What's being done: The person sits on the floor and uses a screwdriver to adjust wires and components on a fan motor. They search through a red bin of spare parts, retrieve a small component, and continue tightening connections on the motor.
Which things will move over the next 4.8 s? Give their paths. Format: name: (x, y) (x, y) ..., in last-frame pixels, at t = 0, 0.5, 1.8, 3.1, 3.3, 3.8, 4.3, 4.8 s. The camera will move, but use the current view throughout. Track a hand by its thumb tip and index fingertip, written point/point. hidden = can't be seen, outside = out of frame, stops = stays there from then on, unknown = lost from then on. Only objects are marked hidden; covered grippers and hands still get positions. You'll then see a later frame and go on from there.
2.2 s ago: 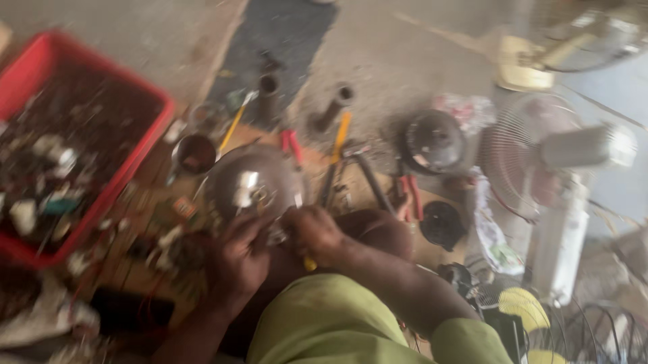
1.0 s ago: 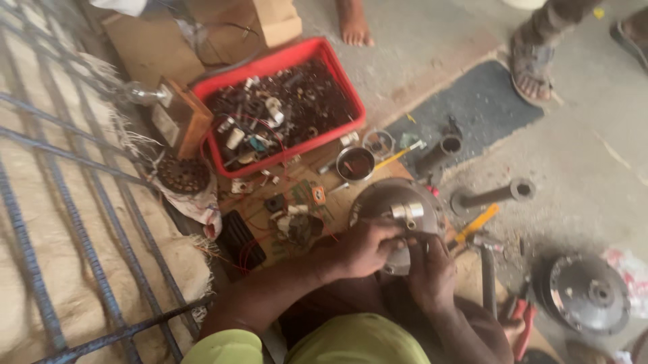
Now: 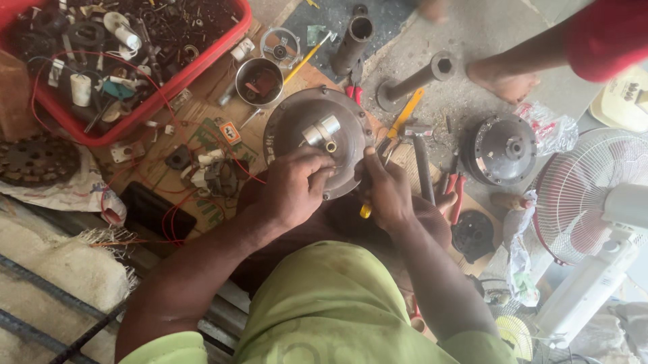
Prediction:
brown ceiling fan motor with capacitor and wires: (318, 143) (318, 143) (318, 143) (315, 145) (331, 192) (328, 253) (336, 251) (333, 252)
yellow-handled screwdriver: (374, 189) hidden (363, 185) (378, 163) (404, 208) (395, 266) (403, 256) (379, 247)
left hand: (330, 170)/(332, 164) (328, 171)/(331, 163) (329, 165)/(330, 157) (272, 117)/(271, 138) (279, 168)/(276, 184) (282, 230)/(282, 241) (336, 215)/(344, 205) (335, 221)/(334, 216)
right hand: (368, 151)/(358, 175) (343, 175)/(342, 170) (356, 162)/(345, 161) (361, 127)/(362, 148) (386, 177)/(378, 180) (379, 241)/(376, 245) (408, 268)/(405, 248) (379, 254)/(381, 241)

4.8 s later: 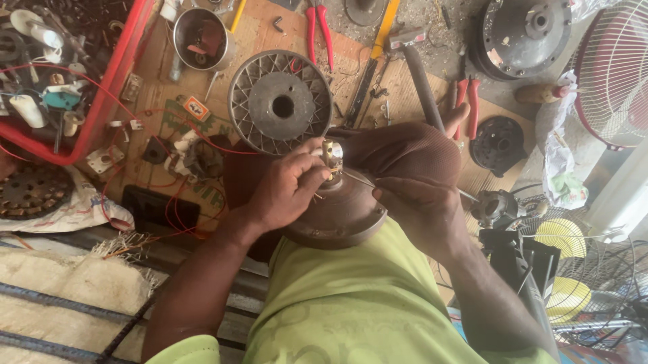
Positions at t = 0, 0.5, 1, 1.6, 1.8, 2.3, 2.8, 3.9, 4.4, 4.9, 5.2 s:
right hand: (380, 197)/(380, 182) (377, 192)/(378, 179) (378, 190)/(381, 174) (378, 180)/(380, 176) (376, 182)/(378, 177) (377, 189)/(380, 174) (377, 189)/(378, 175) (373, 191)/(374, 174) (366, 182)/(367, 175) (369, 184)/(368, 172) (373, 195)/(369, 184)

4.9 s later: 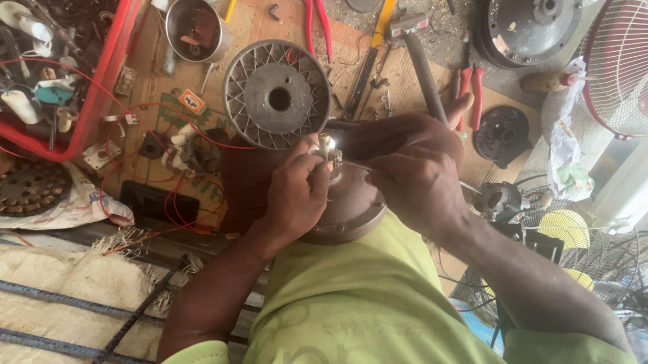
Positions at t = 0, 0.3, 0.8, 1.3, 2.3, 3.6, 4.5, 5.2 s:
brown ceiling fan motor with capacitor and wires: (335, 202) (335, 200) (350, 185) (337, 192) (337, 193) (337, 193) (335, 191) (330, 191)
yellow-handled screwdriver: (375, 173) (374, 175) (397, 153) (384, 173) (380, 170) (378, 167) (376, 165) (372, 164)
left hand: (328, 165)/(324, 163) (329, 164)/(326, 163) (356, 144)/(350, 142) (338, 148)/(341, 155) (340, 147)/(340, 149) (341, 146)/(337, 151) (336, 146)/(333, 150) (331, 146)/(328, 154)
right hand: (371, 176)/(370, 164) (375, 188)/(371, 176) (403, 157)/(399, 145) (386, 186)/(387, 168) (383, 175)/(380, 162) (374, 175)/(374, 161) (368, 157)/(371, 160) (365, 168)/(366, 159)

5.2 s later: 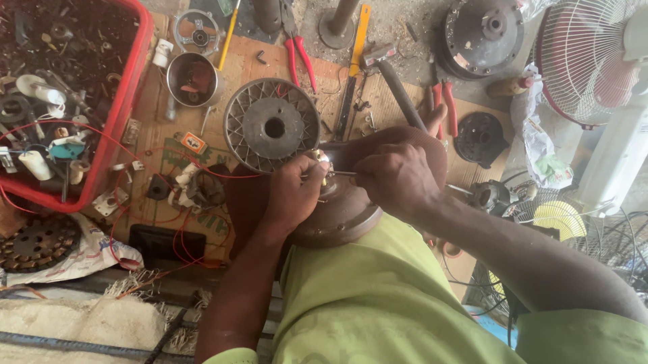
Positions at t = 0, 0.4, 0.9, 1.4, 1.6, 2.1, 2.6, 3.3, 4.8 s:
yellow-handled screwdriver: (363, 175) (361, 169) (363, 173) (363, 168) (364, 172) (369, 178) (367, 177) (368, 175) (354, 163)
left hand: (324, 165)/(323, 173) (323, 157)/(320, 166) (324, 163)/(320, 173) (325, 159)/(322, 164) (326, 160)/(321, 168) (329, 165)/(328, 171) (329, 164)/(329, 168) (328, 165)/(328, 172) (320, 183)/(315, 168)
right hand: (358, 180)/(357, 172) (352, 170)/(338, 155) (357, 176)/(351, 166) (360, 169)/(343, 157) (361, 177)/(351, 167) (365, 186)/(364, 179) (366, 183)/(364, 178) (363, 180)/(362, 175) (334, 170)/(328, 156)

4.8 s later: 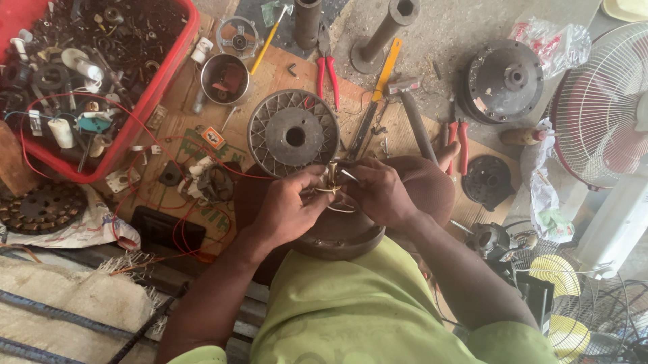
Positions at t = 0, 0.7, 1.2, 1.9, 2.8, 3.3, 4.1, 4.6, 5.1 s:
brown ceiling fan motor with capacitor and wires: (336, 219) (334, 227) (335, 231) (337, 232) (338, 230) (337, 234) (332, 226) (333, 224) (319, 206)
yellow-handled screwdriver: (364, 185) (370, 199) (374, 189) (374, 198) (372, 198) (356, 206) (356, 179) (345, 178) (336, 178)
left hand: (329, 199)/(326, 183) (321, 201)/(317, 186) (326, 204)/(314, 193) (326, 204)/(314, 194) (328, 207)/(327, 184) (330, 206)/(320, 195) (307, 192)/(312, 186) (319, 182)/(318, 175) (320, 177)/(315, 165)
right hand: (343, 188)/(340, 174) (345, 204)/(338, 191) (374, 202)/(366, 178) (372, 207)/(364, 196) (367, 209)/(362, 195) (353, 211)/(350, 198) (333, 188)/(335, 176) (322, 198)/(326, 190) (325, 183)/(334, 180)

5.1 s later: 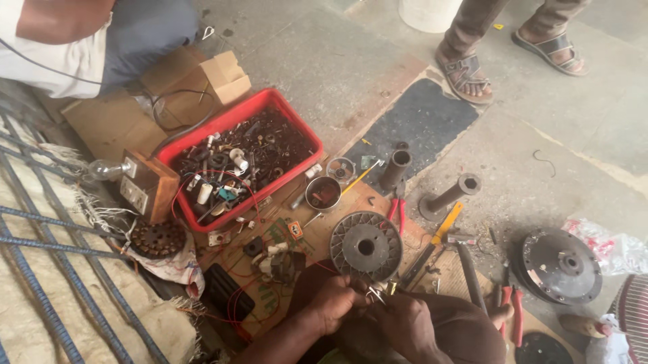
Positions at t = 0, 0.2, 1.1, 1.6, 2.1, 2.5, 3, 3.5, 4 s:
brown ceiling fan motor with capacitor and wires: (364, 326) (370, 326) (384, 343) (380, 346) (379, 352) stops
yellow-handled screwdriver: (386, 304) (398, 289) (423, 299) (436, 331) (431, 352) (437, 353) (436, 347) (440, 340) (428, 331)
left hand: (374, 297)/(372, 284) (377, 298)/(375, 291) (374, 310)/(375, 301) (372, 304)/(375, 297) (391, 325)/(394, 315) (388, 321)/(392, 317) (390, 323)/(397, 322) (402, 327)/(409, 329) (394, 333)/(402, 329)
right hand: (375, 305)/(383, 306) (381, 293)/(382, 296) (402, 304)/(398, 294) (409, 325)/(407, 318) (408, 343)/(410, 337) (410, 341)/(409, 331) (413, 339)/(409, 324) (414, 328)/(429, 310) (407, 332)/(410, 313)

